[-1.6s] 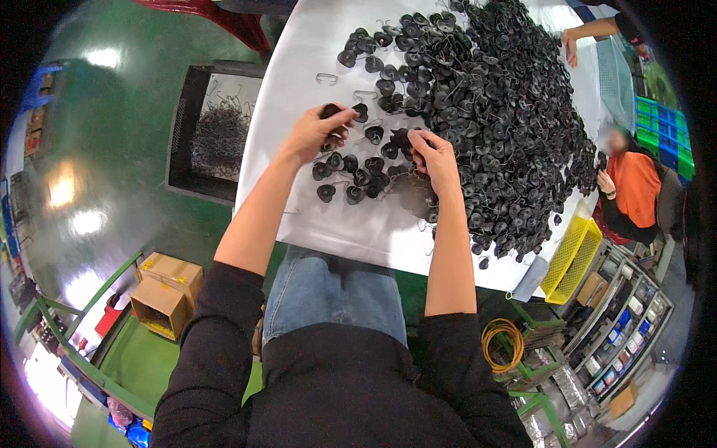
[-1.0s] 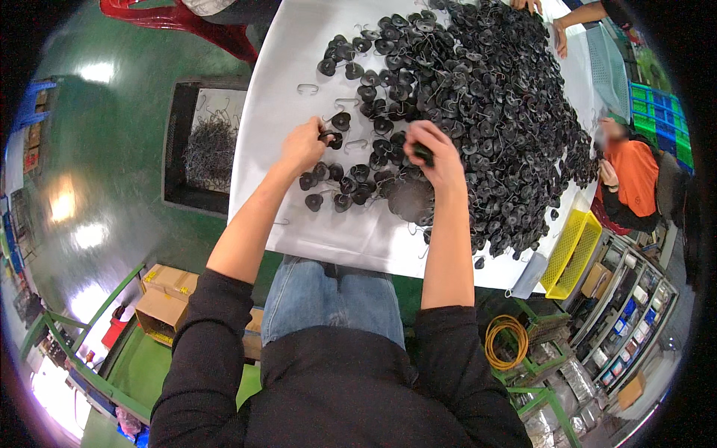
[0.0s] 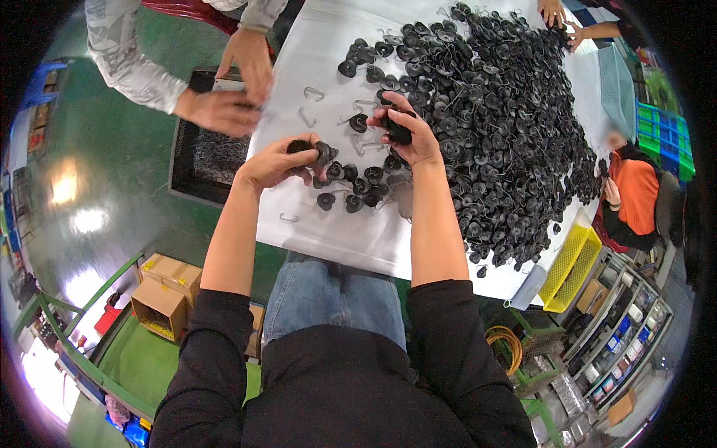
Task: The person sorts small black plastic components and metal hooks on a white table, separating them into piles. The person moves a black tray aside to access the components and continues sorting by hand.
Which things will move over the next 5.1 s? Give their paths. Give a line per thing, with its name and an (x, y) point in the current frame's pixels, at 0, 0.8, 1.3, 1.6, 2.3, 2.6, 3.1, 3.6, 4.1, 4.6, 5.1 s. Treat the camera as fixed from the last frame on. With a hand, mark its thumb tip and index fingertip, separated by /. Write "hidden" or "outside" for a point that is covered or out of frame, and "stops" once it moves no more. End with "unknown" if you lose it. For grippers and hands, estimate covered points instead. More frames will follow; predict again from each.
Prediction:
handful of black plastic parts: (300, 149) (303, 143) (310, 151) (290, 145) (386, 188) (532, 255) (569, 273) hidden hidden hidden hidden
handful of black plastic parts: (398, 127) (401, 138) (404, 169) (361, 159) (451, 205) (535, 279) (550, 279) hidden hidden hidden hidden
left hand: (317, 152)/(318, 153) (326, 144)/(319, 148) (332, 162)/(326, 158) (312, 150)/(301, 143) (405, 177)/(407, 177) (541, 249)/(539, 250) (581, 270)/(573, 266) (444, 198)/(446, 190) (327, 145)/(317, 137) (320, 133)/(324, 124) (320, 132)/(332, 137)
right hand: (393, 108)/(386, 106) (387, 128)/(388, 126) (397, 158)/(393, 158) (355, 166)/(370, 155) (446, 193)/(446, 196) (545, 266)/(541, 264) (562, 274)/(555, 272) (514, 233)/(524, 224) (348, 143)/(346, 136) (337, 146)/(337, 145) (344, 139)/(349, 133)

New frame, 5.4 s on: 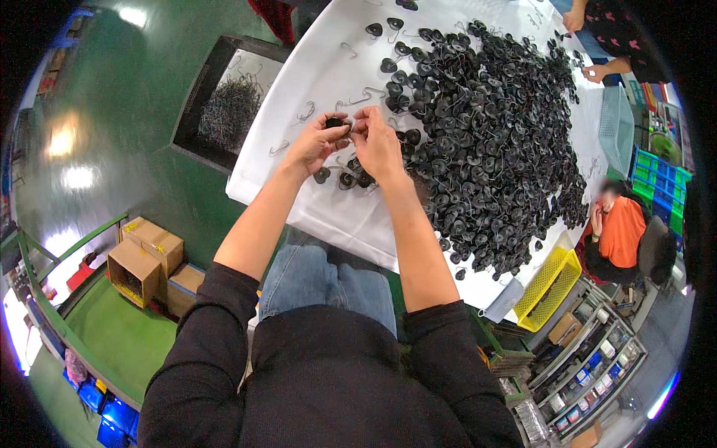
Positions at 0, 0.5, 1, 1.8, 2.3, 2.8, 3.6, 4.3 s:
handful of black plastic parts: (335, 125) (310, 145) (321, 138) (336, 136) (328, 138) (332, 143) (320, 141) (338, 149)
handful of black plastic parts: hidden hidden hidden (383, 140) (368, 137) (375, 154) (383, 150) (390, 146)
left hand: (343, 126)/(344, 119) (313, 125)/(317, 131) (336, 133)/(336, 133) (355, 122)/(359, 116) (340, 118)/(343, 112) (349, 118)/(355, 125) (326, 117)/(333, 127) (347, 126)/(351, 136)
right hand: (357, 134)/(361, 120) (355, 164)/(368, 162) (384, 149)/(387, 150) (363, 143)/(368, 132) (356, 135)/(356, 130) (364, 127)/(357, 145) (369, 157)/(370, 152) (364, 139)/(367, 138)

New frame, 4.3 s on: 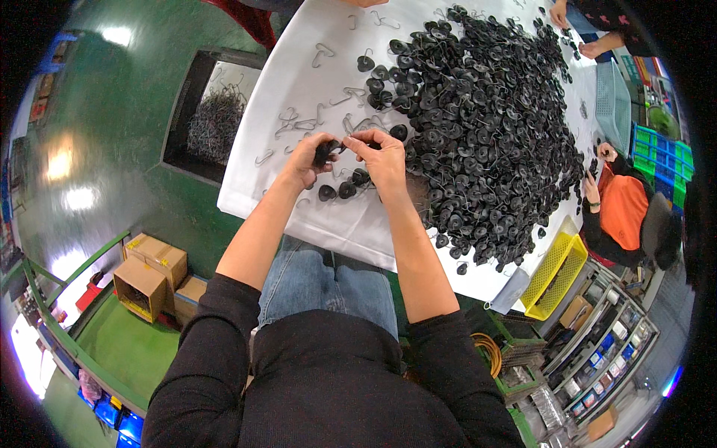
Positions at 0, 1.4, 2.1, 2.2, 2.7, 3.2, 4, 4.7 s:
handful of black plastic parts: (324, 152) hidden (348, 147) (341, 145) (336, 170) (332, 162) (306, 166) (284, 170)
handful of black plastic parts: (374, 146) (420, 154) (379, 166) (381, 170) (410, 170) (375, 172) (383, 197) (369, 193)
left hand: (330, 129)/(336, 138) (375, 142)/(380, 132) (354, 148)/(356, 143) (353, 146)/(354, 140) (337, 169)/(338, 152) (348, 168)/(348, 165) (301, 177)/(305, 165) (300, 167)/(292, 169)
right hand: (346, 141)/(350, 139) (418, 131)/(413, 135) (371, 146)/(378, 152) (366, 151)/(373, 160) (417, 144)/(407, 154) (362, 176)/(371, 164) (371, 179)/(372, 185) (356, 181)/(358, 183)

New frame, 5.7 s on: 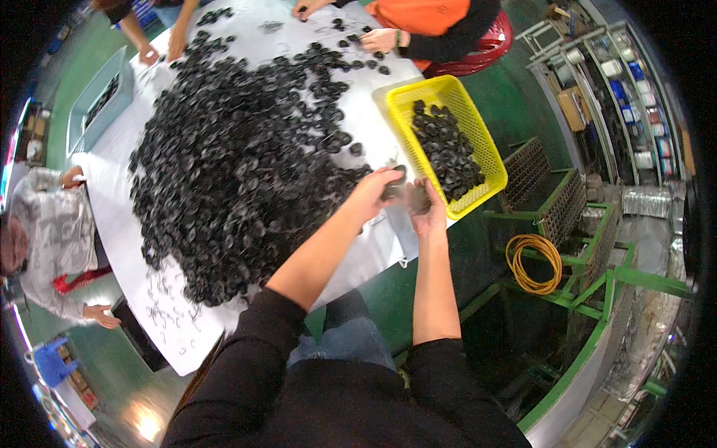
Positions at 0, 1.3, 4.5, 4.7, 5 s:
loose metal hooks: (170, 308) (158, 300) hidden hidden hidden
left hand: (398, 173)/(399, 172) (196, 287)/(176, 275) unknown
right hand: (427, 181)/(422, 178) (333, 224)/(345, 205) (162, 258)/(162, 248) (221, 267)/(222, 262) (217, 264)/(218, 262)

